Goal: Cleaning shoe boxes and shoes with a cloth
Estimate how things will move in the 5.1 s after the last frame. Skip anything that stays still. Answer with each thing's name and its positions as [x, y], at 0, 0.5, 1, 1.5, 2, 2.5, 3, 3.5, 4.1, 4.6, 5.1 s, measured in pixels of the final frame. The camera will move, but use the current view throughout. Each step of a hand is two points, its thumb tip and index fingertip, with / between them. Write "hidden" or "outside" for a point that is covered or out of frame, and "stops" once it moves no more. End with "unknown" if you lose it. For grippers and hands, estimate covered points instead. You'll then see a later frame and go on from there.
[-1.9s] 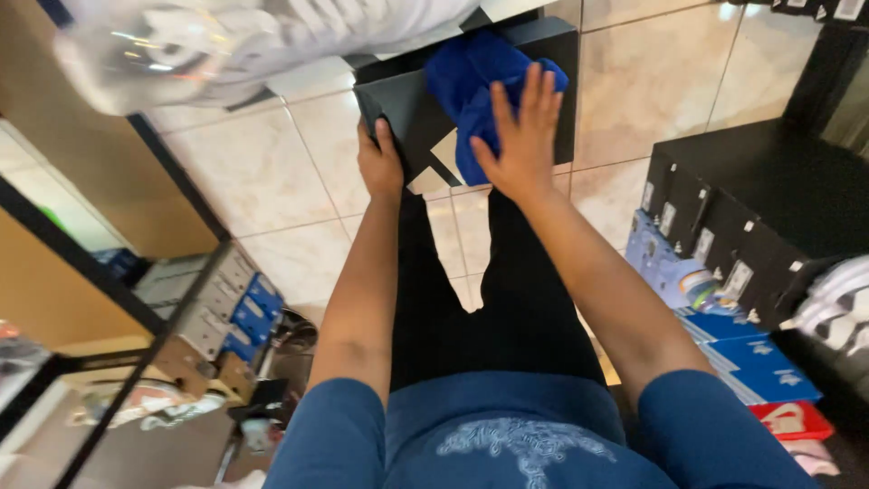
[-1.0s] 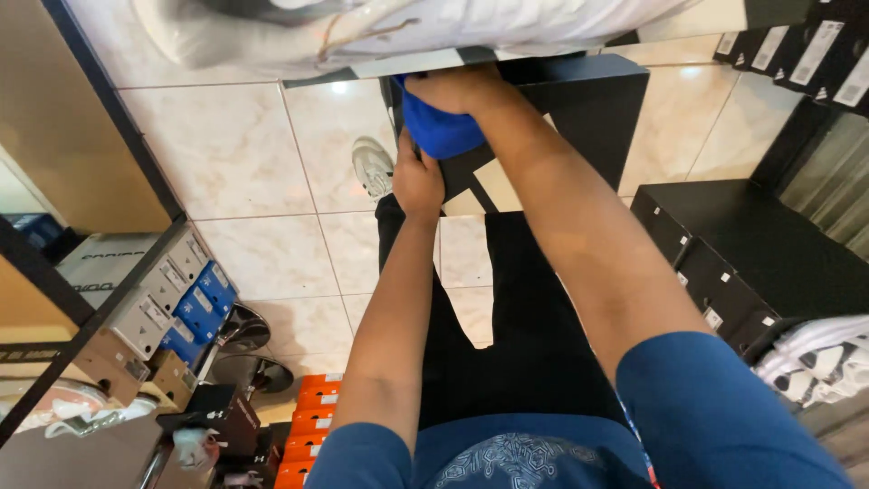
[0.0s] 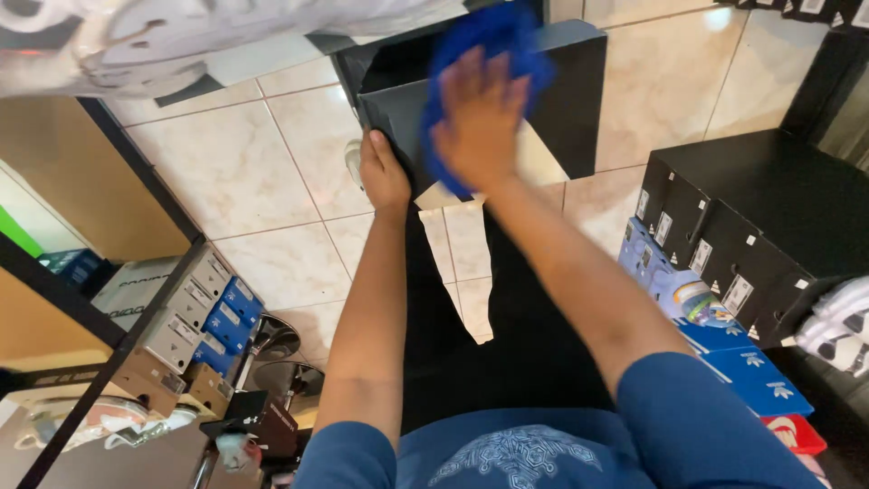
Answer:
blue cloth: [486, 75] [578, 89] [532, 179] [437, 259] [390, 205] [373, 137] [386, 254] [484, 197] [553, 67] [535, 54] [487, 51]
black Adidas shoe box: [478, 115] [484, 122] [482, 128] [492, 121] [477, 119] [483, 119] [487, 118] [479, 86] [458, 108] [456, 119] [449, 110]
left hand: [376, 137]/[373, 124] [387, 135]/[380, 129] [389, 133]/[370, 130] [385, 148]/[362, 133] [381, 222]/[362, 208] [348, 106]/[344, 88] [389, 213]/[395, 203] [463, 189]/[450, 173] [296, 115]/[316, 72] [315, 136]/[345, 91] [285, 100]/[296, 54]
right hand: [439, 123]/[449, 68] [583, 54]/[584, 49] [566, 179]/[534, 165] [442, 259]/[442, 238] [524, 156]/[528, 150] [525, 121]/[586, 55] [559, 117]/[599, 67] [481, 263]/[498, 154] [539, 78]/[615, 50] [517, 67]/[588, 33] [453, 61]/[534, 13]

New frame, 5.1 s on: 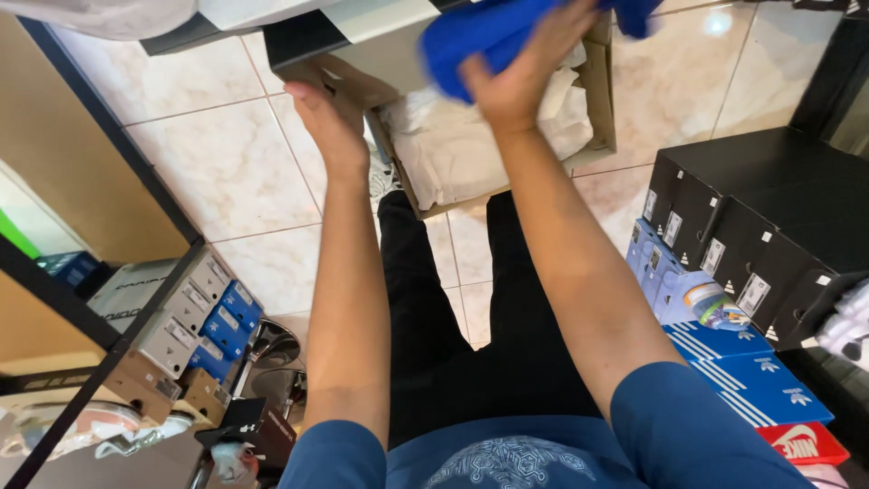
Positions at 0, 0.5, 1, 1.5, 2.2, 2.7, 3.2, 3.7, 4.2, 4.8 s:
blue cloth: [509, 38] [536, 43] [440, 180] [502, 248] [685, 344] [779, 283] outside [773, 204] [758, 232] [511, 128]
black Adidas shoe box: [468, 102] [466, 110] [483, 98] [486, 139] [623, 230] [782, 146] [787, 99] [808, 125] stops
black Adidas shoe box: hidden hidden hidden [647, 153] [647, 153] [647, 153] [647, 153] [647, 153] [647, 153] [518, 139]
left hand: [293, 91]/[305, 45] [285, 89]/[326, 53] [291, 143]/[332, 92] [425, 160]/[397, 107] [675, 299]/[674, 229] [855, 188]/[855, 140] [867, 74]/outside [808, 153]/[807, 136] [679, 210]/[677, 206] [452, 144]/[431, 127]
right hand: [473, 50]/outside [495, 61]/[575, 11] [460, 223]/[448, 186] [511, 208]/[525, 199] [720, 309]/[704, 279] [816, 271]/[790, 248] outside [801, 199]/[791, 189] [785, 229]/[795, 217] [486, 135]/[501, 99]

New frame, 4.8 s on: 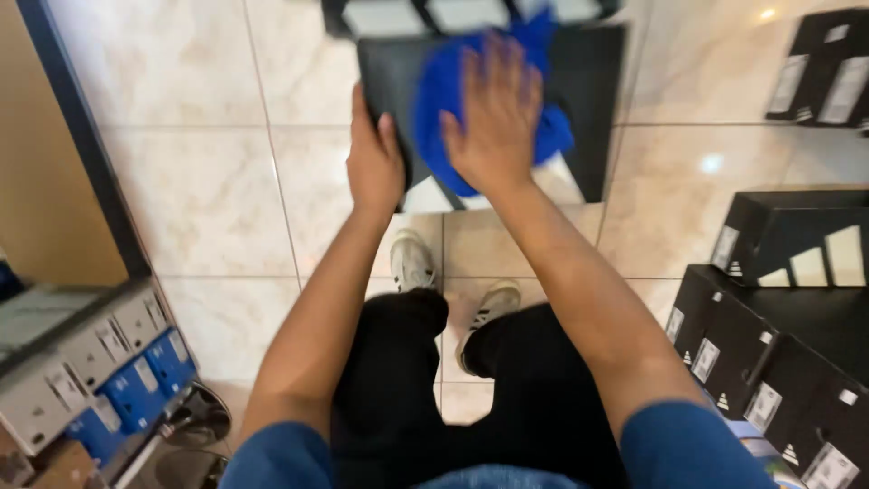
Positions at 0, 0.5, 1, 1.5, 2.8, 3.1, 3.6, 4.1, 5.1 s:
blue cloth: [482, 106] [541, 76] [490, 80] [412, 67] [586, 118] [535, 182] [591, 136] [494, 213] [399, 273]
black Adidas shoe box: [492, 120] [453, 144] [453, 172] [466, 184] [466, 170] [468, 170] [475, 183] [478, 175] [462, 164]
left hand: [386, 119]/[358, 86] [363, 134]/[340, 89] [358, 158]/[339, 114] [372, 162]/[359, 118] [364, 146]/[351, 99] [365, 148]/[352, 99] [373, 168]/[358, 126] [377, 160]/[359, 120] [352, 161]/[334, 119]
right hand: [441, 113]/[472, 50] [537, 48]/[527, 29] [458, 63]/[476, 28] [433, 43]/[449, 33] [559, 136]/[529, 91] [477, 210]/[470, 147] [612, 126]/[599, 113] [501, 218]/[489, 211] [434, 236]/[428, 231]

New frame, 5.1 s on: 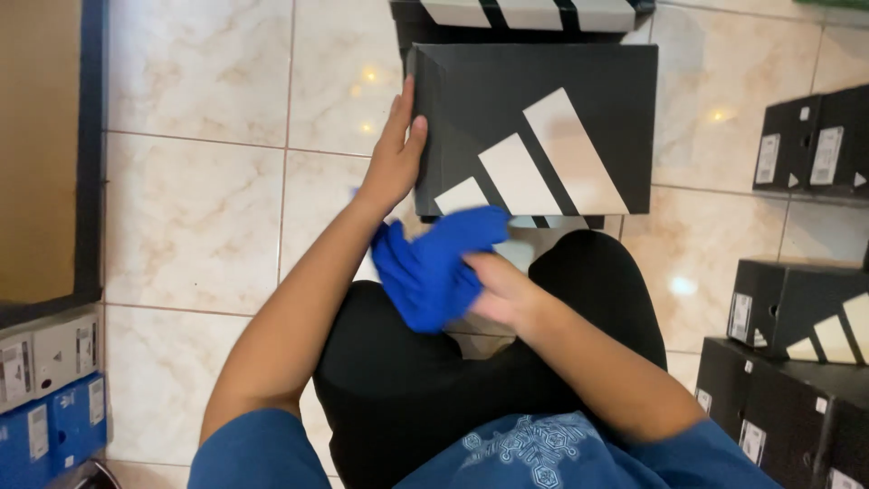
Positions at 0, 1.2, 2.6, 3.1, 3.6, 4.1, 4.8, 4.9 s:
blue cloth: [432, 265] [418, 174] [450, 18] [564, 15] outside outside outside outside
black Adidas shoe box: [534, 130] [527, 116] [516, 77] [478, 74] [461, 58] [473, 59] [493, 64] [490, 66]
left hand: [422, 122]/[412, 82] [420, 149]/[413, 176] outside outside outside outside outside outside
right hand: [477, 226]/[469, 223] [569, 130]/[637, 81] [626, 69]/[738, 20] [586, 25]/outside outside outside outside [404, 3]/outside

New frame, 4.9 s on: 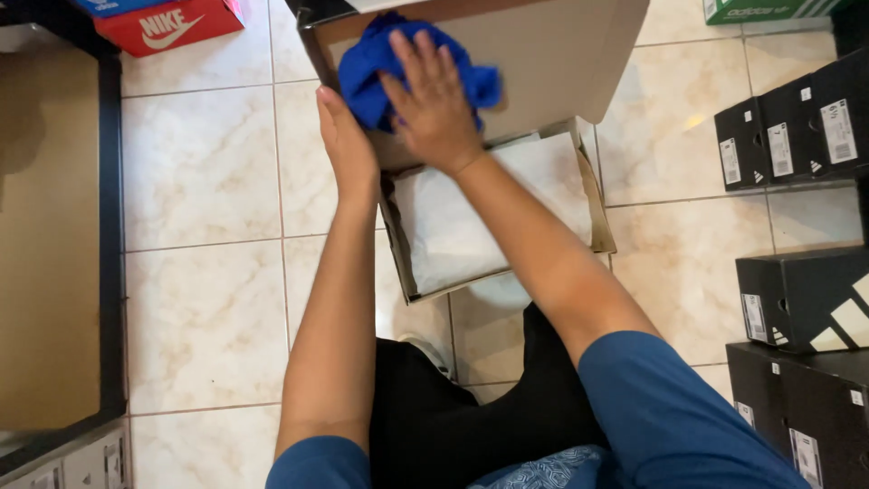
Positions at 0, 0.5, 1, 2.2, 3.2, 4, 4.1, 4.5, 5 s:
blue cloth: [405, 75] [400, 79] [403, 118] [842, 218] outside outside outside outside [546, 186]
black Adidas shoe box: [482, 147] [481, 146] [485, 145] [552, 265] outside outside stops
black Adidas shoe box: hidden hidden hidden [600, 102] [600, 102] [600, 102] [600, 102] [600, 102] [521, 200]
left hand: [322, 95]/[353, 83] [326, 96]/[359, 89] [322, 103]/[370, 81] [630, 116]/[539, 110] outside outside outside [576, 261]/[562, 255] [451, 198]/[426, 187]
right hand: [393, 108]/[381, 69] [386, 105]/[379, 64] [400, 149]/[376, 129] [845, 191]/[800, 184] outside outside outside outside [517, 189]/[540, 147]

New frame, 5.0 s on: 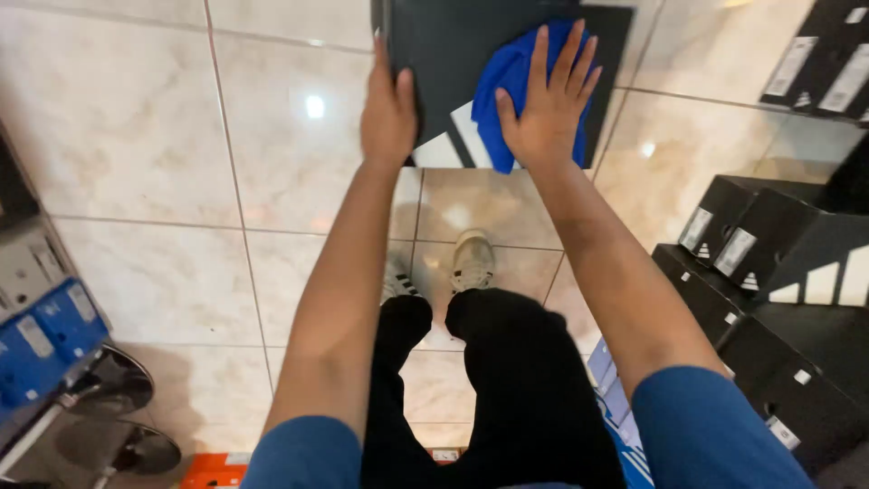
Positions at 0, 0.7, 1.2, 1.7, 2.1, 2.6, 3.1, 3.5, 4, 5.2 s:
blue cloth: [530, 95] outside outside [545, 17] [461, 10] [517, 33] [620, 32] [599, 150] [457, 163] [484, 6]
black Adidas shoe box: [500, 82] [509, 62] [513, 60] [518, 62] [520, 54] [518, 54] [516, 56] [518, 59] [519, 69] [518, 78]
left hand: [407, 75]/[376, 41] [390, 45]/[374, 16] [384, 39]/[373, 12] [391, 36]/[380, 9] [397, 41]/[392, 15] [397, 36]/[388, 8] [404, 40]/[393, 9] [404, 45]/[394, 14] [404, 51]/[380, 18] [394, 52]/[383, 20]
right hand: [494, 84]/[543, 34] outside outside [506, 21]/outside [415, 1]/outside [461, 48]/outside [642, 5]/outside [624, 145]/[620, 121] [484, 145]/[481, 144] outside

